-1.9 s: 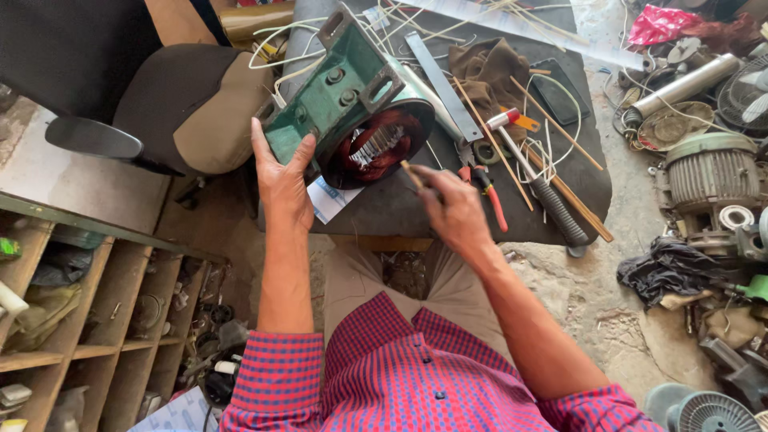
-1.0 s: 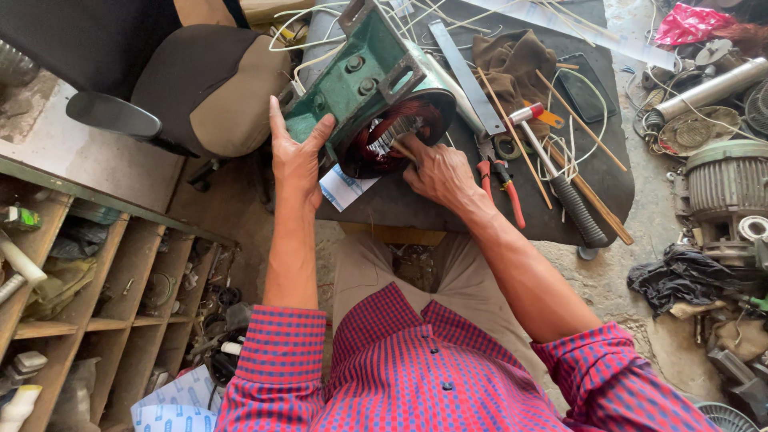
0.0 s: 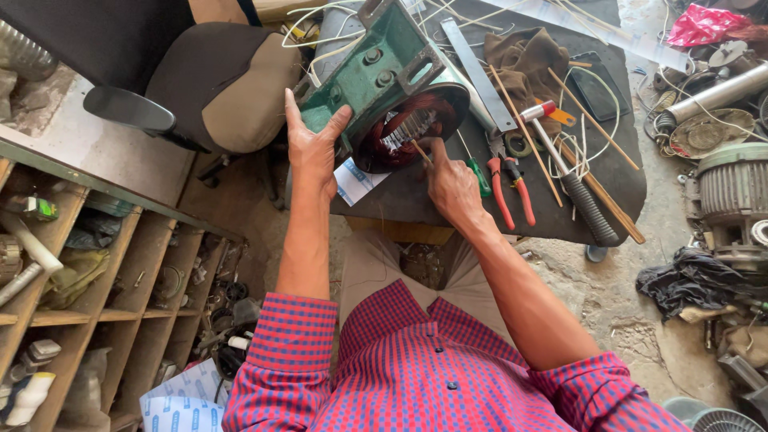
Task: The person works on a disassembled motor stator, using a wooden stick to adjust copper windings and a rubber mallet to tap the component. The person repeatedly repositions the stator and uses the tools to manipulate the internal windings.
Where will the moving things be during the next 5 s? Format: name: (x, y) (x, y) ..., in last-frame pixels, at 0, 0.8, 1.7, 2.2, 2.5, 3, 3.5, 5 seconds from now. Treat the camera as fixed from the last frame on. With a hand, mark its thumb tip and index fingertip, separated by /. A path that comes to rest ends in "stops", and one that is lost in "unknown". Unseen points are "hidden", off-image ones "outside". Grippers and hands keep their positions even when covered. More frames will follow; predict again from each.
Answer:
green motor stator: (388, 96) (392, 91) (400, 90) (403, 89) (403, 88) (402, 89) (403, 92) (411, 110)
thin wooden stick: (424, 154) (412, 143) (415, 144) (417, 139) (413, 139) (413, 141) (469, 160) (458, 165)
left hand: (350, 111)/(291, 85) (354, 107)/(293, 81) (371, 92)/(284, 38) (398, 124)/(358, 14) (399, 122)/(365, 12) (399, 122)/(363, 16) (391, 125)/(368, 14) (481, 63)/(456, 19)
right hand: (428, 163)/(428, 143) (427, 160)/(411, 135) (424, 155)/(416, 137) (422, 153)/(416, 136) (420, 160)/(411, 137) (417, 151)/(410, 134) (468, 170)/(468, 143) (443, 170)/(453, 141)

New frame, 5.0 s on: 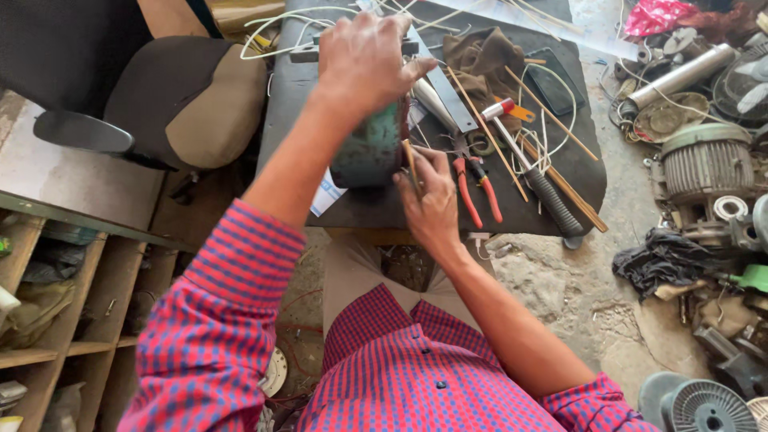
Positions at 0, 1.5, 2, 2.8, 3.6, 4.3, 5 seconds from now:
green motor stator: (362, 118) (363, 105) (348, 104) (345, 105) (342, 94) (343, 104) (350, 110)
thin wooden stick: (413, 168) (400, 175) (385, 164) (383, 173) (384, 175) (384, 170) (409, 198)
left hand: (424, 67)/(395, 26) (361, 113)/(347, 71) (357, 114)/(341, 68) (359, 114)/(349, 77) (359, 111)/(350, 78) (363, 114)/(351, 84) (365, 111)/(352, 87)
right hand: (398, 175)/(405, 145) (419, 190)/(405, 162) (399, 180)/(379, 153) (399, 194)/(378, 161) (399, 195)/(378, 168) (402, 189)/(376, 161) (437, 222)/(439, 209)

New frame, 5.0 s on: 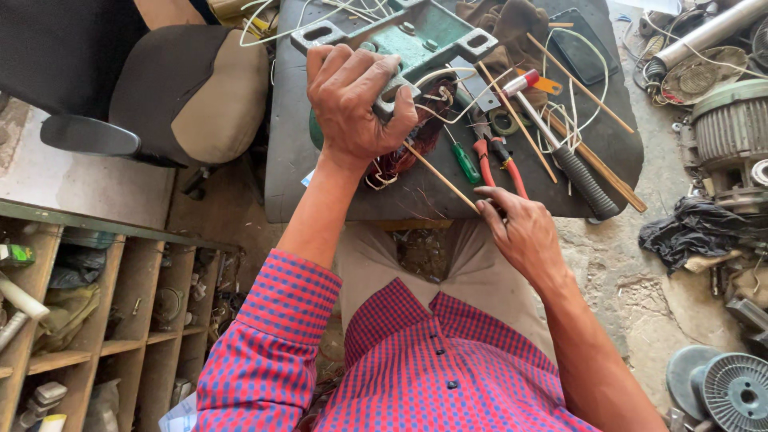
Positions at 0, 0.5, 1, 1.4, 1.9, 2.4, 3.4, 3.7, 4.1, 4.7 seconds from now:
green motor stator: (394, 86) (385, 82) (375, 78) (381, 79) (372, 73) (370, 69) (370, 65) (368, 74) (398, 42) (398, 42)
thin wooden stick: (442, 178) (450, 169) (450, 169) (450, 169) (450, 169) (450, 169) (450, 169) (450, 169) (445, 171) (453, 148)
red-tipped mallet with black grip: (560, 146) (560, 146) (557, 134) (594, 169) (535, 93) (555, 51) (581, 178) (535, 215) (520, 214) (499, 250)
thin wooden stick: (517, 122) (517, 122) (517, 122) (588, 139) (528, 60) (471, 54) (451, 76) stops
left hand: (411, 87)/(395, 61) (408, 85)/(398, 58) (415, 76)/(400, 53) (438, 86)/(423, 44) (438, 112)/(438, 64) (436, 116)/(438, 71) (435, 125)/(446, 91) (440, 134)/(458, 93) (470, 202)/(489, 166) (465, 171)/(481, 150)
right hand: (478, 202)/(478, 188) (516, 190)/(522, 168) (556, 165)/(566, 133) (576, 179)/(578, 162) (529, 97)/(535, 78) (547, 58)/(534, 57) (581, 180)/(572, 171) (509, 209)/(521, 210) (513, 202)/(507, 208) (495, 245)/(483, 245)

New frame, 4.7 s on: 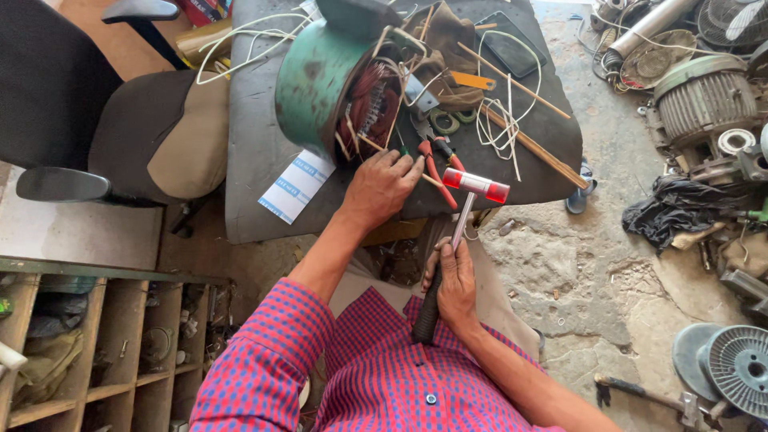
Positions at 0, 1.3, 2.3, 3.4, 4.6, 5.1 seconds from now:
green motor stator: (340, 82) (340, 82) (340, 82) (340, 82) (340, 82) (363, 70)
thin wooden stick: (400, 160) (401, 150) (399, 147) (400, 147) (394, 148) (388, 128)
red-tipped mallet with black grip: (451, 252) (449, 236) (451, 230) (444, 234) (450, 238) (481, 239)
left hand: (407, 180)/(419, 158) (403, 165)/(413, 148) (400, 164)/(411, 147) (400, 162)/(411, 146) (396, 164)/(406, 154) (444, 8)/outside
right hand: (447, 247)/(437, 249) (424, 247)/(417, 252) (425, 242)/(418, 244) (420, 244)/(412, 246) (428, 244)/(419, 246) (454, 247)/(453, 242)

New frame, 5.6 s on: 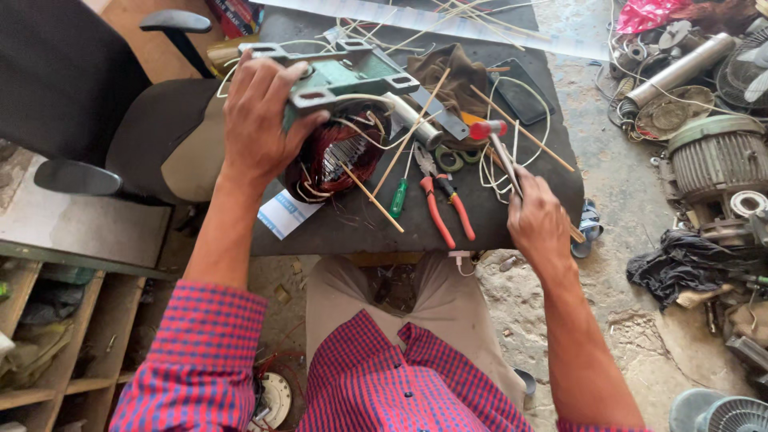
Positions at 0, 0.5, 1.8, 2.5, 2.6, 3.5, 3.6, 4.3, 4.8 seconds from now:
green motor stator: (329, 118) (288, 132) (287, 119) (286, 120) (284, 122) (297, 126) (295, 125) (292, 125) (287, 126)
red-tipped mallet with black grip: (518, 190) (483, 157) (474, 161) stops
red-handled pliers: (442, 194) (442, 194) (442, 194) (421, 185) (410, 170) (396, 160) (392, 155) (371, 151) (385, 154)
left hand: (332, 114)/(304, 67) (268, 186)/(233, 147) (331, 144)/(293, 119) (325, 158)/(277, 126) (317, 171)/(278, 136) (295, 173)/(282, 134) (295, 174)/(282, 135) (292, 173)/(277, 136) (291, 175)/(275, 137)
right hand: (513, 192)/(517, 166) (418, 123)/(424, 105) (405, 141)/(402, 128) (432, 199)/(432, 171) (422, 186)/(423, 154) (418, 175)/(403, 143) (415, 171)/(400, 140) (370, 163)/(390, 148) (397, 144)/(400, 131)

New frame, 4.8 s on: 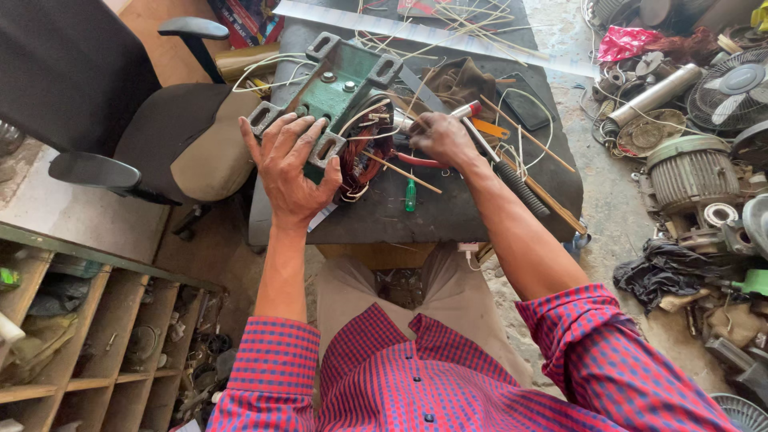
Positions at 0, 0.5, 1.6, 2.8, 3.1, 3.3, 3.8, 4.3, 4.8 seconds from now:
red-tipped mallet with black grip: (496, 160) (496, 160) (497, 164) (469, 271) (441, 269) stops
left hand: (339, 155)/(324, 121) (338, 151)/(326, 119) (402, 196)/(409, 167) (413, 181)/(411, 181) (414, 180)/(414, 172) (413, 178)/(412, 173) (414, 179)/(411, 173) (412, 179)/(414, 166) (410, 178)/(412, 166)
right hand: (414, 144)/(416, 133) (414, 162)/(404, 126) (502, 167)/(515, 148) (467, 262)/(465, 258) (433, 264)/(430, 260) stops

